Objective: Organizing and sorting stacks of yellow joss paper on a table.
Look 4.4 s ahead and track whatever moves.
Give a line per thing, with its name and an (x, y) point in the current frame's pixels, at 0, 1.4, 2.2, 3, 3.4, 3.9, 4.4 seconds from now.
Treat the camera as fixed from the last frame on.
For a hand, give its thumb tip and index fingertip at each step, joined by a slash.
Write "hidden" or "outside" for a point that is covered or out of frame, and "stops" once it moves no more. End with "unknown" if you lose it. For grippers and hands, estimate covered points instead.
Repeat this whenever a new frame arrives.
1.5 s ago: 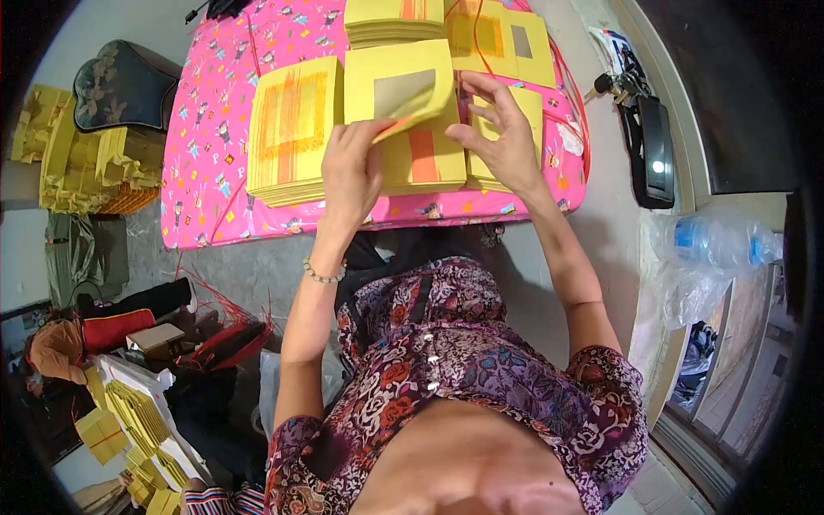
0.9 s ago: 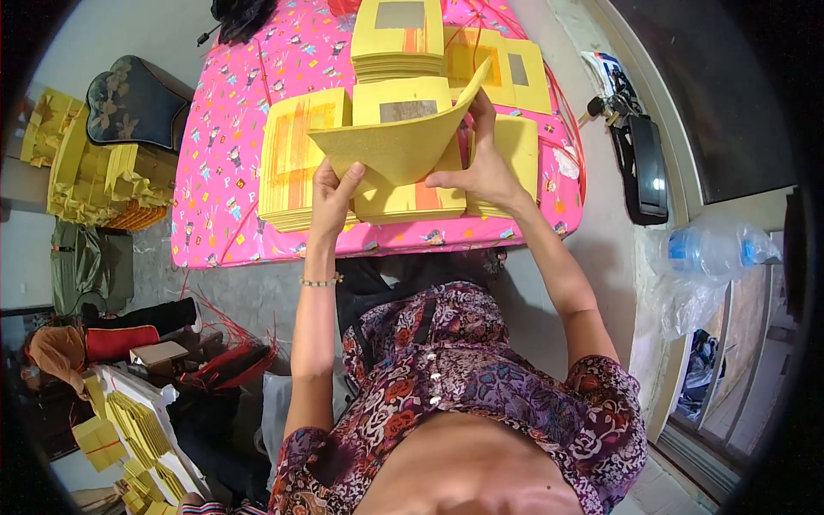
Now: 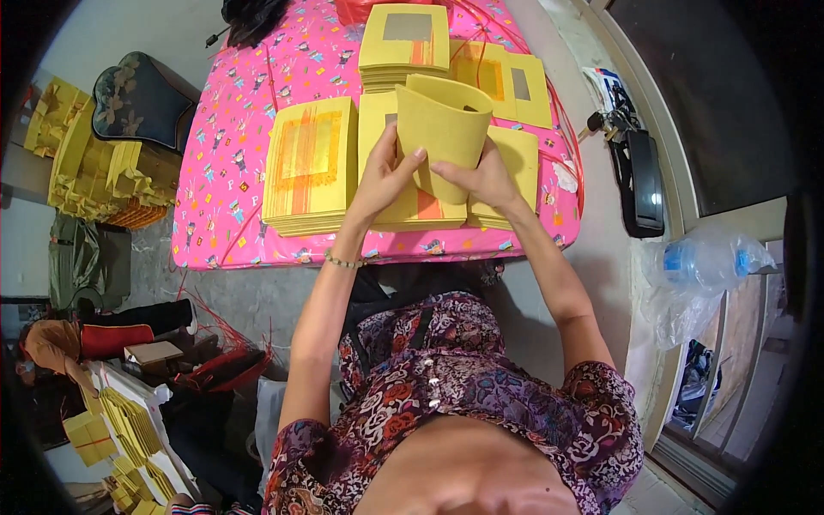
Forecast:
bunch of yellow joss paper with silver foil: (443, 135) (454, 145) (454, 153) (448, 155) (448, 155) (462, 157) (463, 174)
left hand: (425, 152)/(418, 117) (441, 144)/(436, 120) (438, 142)/(436, 118) (435, 142)/(435, 133) (436, 141)/(436, 131) (449, 150)/(438, 118) (449, 160)/(442, 128)
right hand: (435, 168)/(442, 125) (456, 159)/(467, 120) (463, 150)/(467, 122) (460, 141)/(452, 137) (459, 143)/(450, 138) (487, 142)/(484, 119) (504, 143)/(495, 132)

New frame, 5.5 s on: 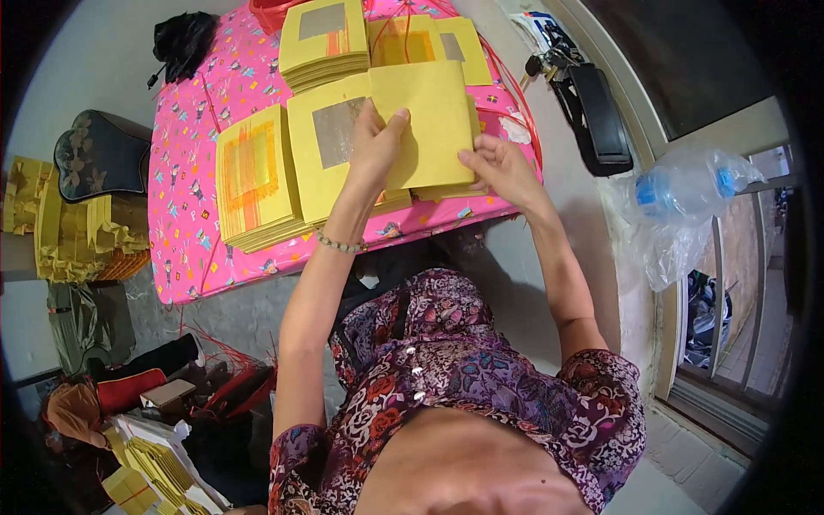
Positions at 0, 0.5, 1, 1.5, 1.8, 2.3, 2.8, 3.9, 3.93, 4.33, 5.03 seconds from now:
bunch of yellow joss paper with silver foil: (422, 125) (447, 129) (452, 141) (454, 143) (454, 142) (447, 145) (433, 143) (411, 127) stops
left hand: (405, 109)/(400, 92) (432, 111)/(423, 105) (438, 129)/(413, 121) (441, 131)/(416, 122) (438, 136)/(415, 121) (443, 141)/(417, 113) (397, 150)/(398, 126) (361, 210)/(350, 185) (361, 210)/(351, 185) (359, 206)/(352, 193) (358, 203)/(353, 193)
right hand: (461, 153)/(455, 154) (460, 118)/(467, 109) (459, 135)/(476, 122) (461, 137)/(480, 123) (468, 133)/(489, 110) (457, 145)/(464, 112) (450, 137)/(461, 101) (407, 193)/(399, 174) (407, 192)/(400, 174) (404, 181)/(401, 175) (406, 195)/(399, 172)

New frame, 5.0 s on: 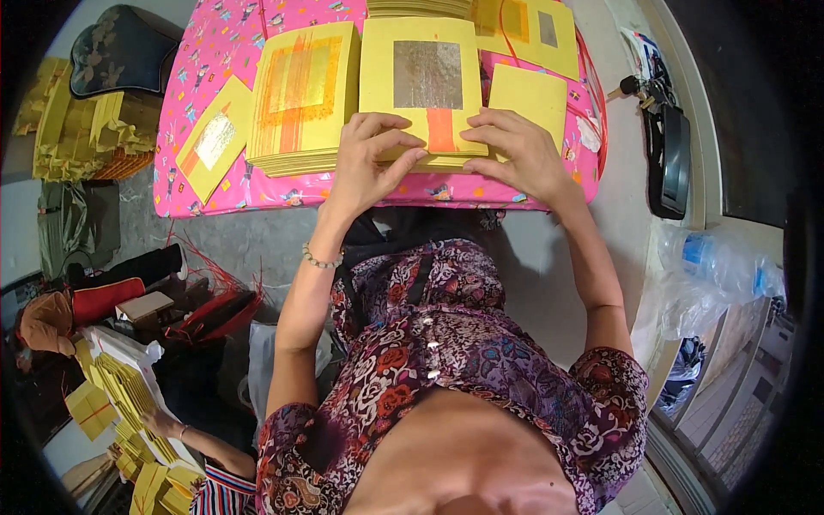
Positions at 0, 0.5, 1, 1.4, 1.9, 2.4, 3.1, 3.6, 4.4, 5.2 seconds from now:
bunch of yellow joss paper with silver foil: (424, 86) (423, 87) (425, 85) (420, 81) (420, 72) (410, 69) (438, 71) (434, 78) (439, 80) (431, 86)
left hand: (419, 155)/(416, 143) (418, 161)/(415, 140) (423, 158)/(416, 139) (426, 152)/(416, 134) (414, 135)/(425, 106) (350, 112)/(353, 98) (401, 118)/(411, 106) (420, 108)/(395, 64) (422, 69)/(423, 57) (410, 77)/(406, 59)
right hand: (473, 163)/(473, 137) (473, 156)/(476, 134) (475, 148)/(475, 132) (470, 138)/(472, 118) (470, 120)/(470, 93) (456, 102)/(494, 44) (427, 135)/(463, 41) (434, 127)/(447, 70) (447, 78)/(448, 57) (433, 87)/(438, 57)

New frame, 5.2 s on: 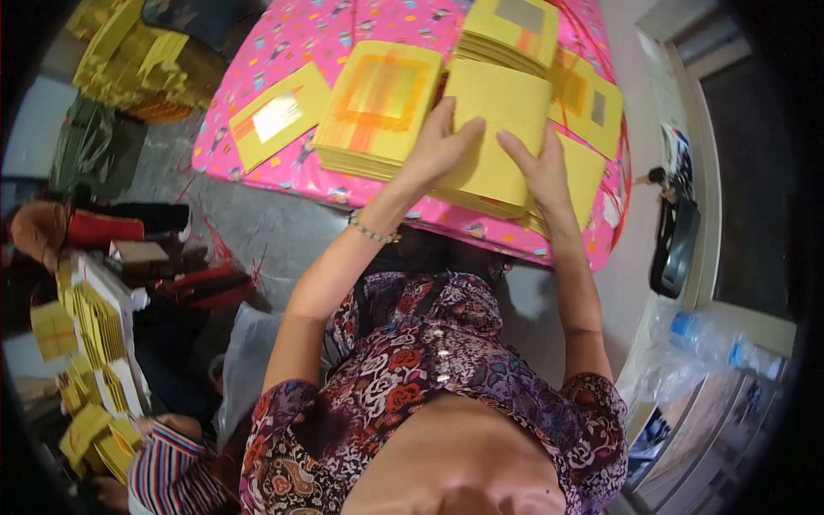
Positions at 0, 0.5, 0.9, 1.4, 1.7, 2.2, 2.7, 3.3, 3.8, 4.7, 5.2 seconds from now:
bunch of yellow joss paper with silver foil: (496, 133) (495, 134) (479, 138) (489, 139) (497, 146) (506, 159) (504, 171) (500, 177) (545, 168) (560, 181) (559, 189)
left hand: (485, 119)/(483, 102) (480, 127)/(467, 98) (470, 119)/(471, 105) (479, 124)/(478, 105) (484, 143)/(475, 105) (488, 156)/(486, 126) (491, 158)/(490, 134) (491, 161)/(494, 137) (538, 151)/(538, 131) (552, 163)/(550, 125) (549, 176)/(550, 134)
right hand: (501, 134)/(510, 110) (517, 130)/(515, 109) (503, 125)/(494, 112) (511, 129)/(503, 113) (512, 153)/(518, 121) (527, 166)/(533, 130) (551, 147)/(541, 139) (527, 187)/(520, 179) (551, 209)/(546, 207) (584, 172)/(589, 180) (581, 176)/(601, 166)

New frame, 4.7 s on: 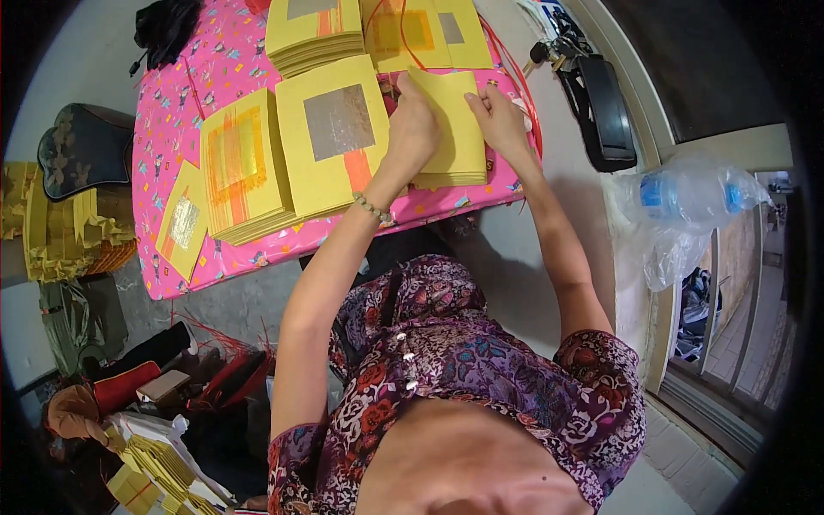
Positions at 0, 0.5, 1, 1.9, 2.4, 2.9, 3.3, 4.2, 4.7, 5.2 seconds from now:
thin bunch of silver-foil joss paper: (183, 221) (183, 221) (183, 221) (183, 221) (183, 221) (188, 215) (172, 220) (233, 152) (244, 141) (275, 122)
left hand: (428, 112)/(404, 78) (436, 124)/(411, 86) (443, 122)/(432, 107) (260, 234)/(252, 220) (217, 248)/(198, 245) (212, 246)/(201, 239) (191, 248)/(187, 241) (254, 203)/(251, 184) (214, 157)/(210, 133) (249, 143)/(239, 129)
right hand: (468, 98)/(480, 102) (465, 105)/(480, 82) (459, 123)/(465, 88) (372, 110)/(365, 75) (292, 198)/(272, 166) (296, 199)/(273, 167) (294, 201)/(273, 169) (245, 157)/(245, 151) (294, 142)/(309, 148) (317, 129)/(314, 113)

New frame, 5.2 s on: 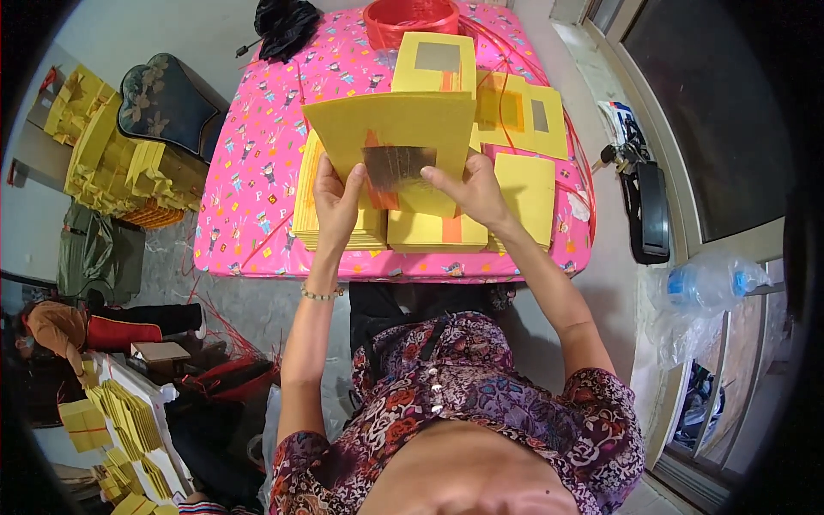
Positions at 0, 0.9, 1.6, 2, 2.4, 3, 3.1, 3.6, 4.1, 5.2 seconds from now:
thin bunch of silver-foil joss paper: (395, 154) (394, 158) (394, 187) (401, 182) (404, 182) (400, 183) (400, 183) (386, 132) (433, 176) (422, 160)
yellow joss paper sheet with silver foil: (543, 118) (543, 118) (542, 118) (542, 118) (557, 89) (513, 94) (507, 113) (445, 164) (460, 159) hidden
left hand: (360, 163)/(354, 148) (355, 157)/(352, 147) (359, 189)/(336, 162) (373, 206)/(359, 176) (412, 251)/(400, 192) (375, 242)/(386, 204) (371, 239)/(380, 200) (358, 205)/(364, 182) (421, 236)/(434, 212) (379, 190)/(358, 173)
right hand: (425, 173)/(422, 158) (424, 161)/(428, 143) (544, 142)/(567, 139) (546, 142)/(568, 140) (569, 115)/(579, 113) (568, 128)/(568, 127) (558, 145)/(555, 145) (492, 189)/(491, 183) (474, 193)/(472, 188) (515, 123)/(490, 124)

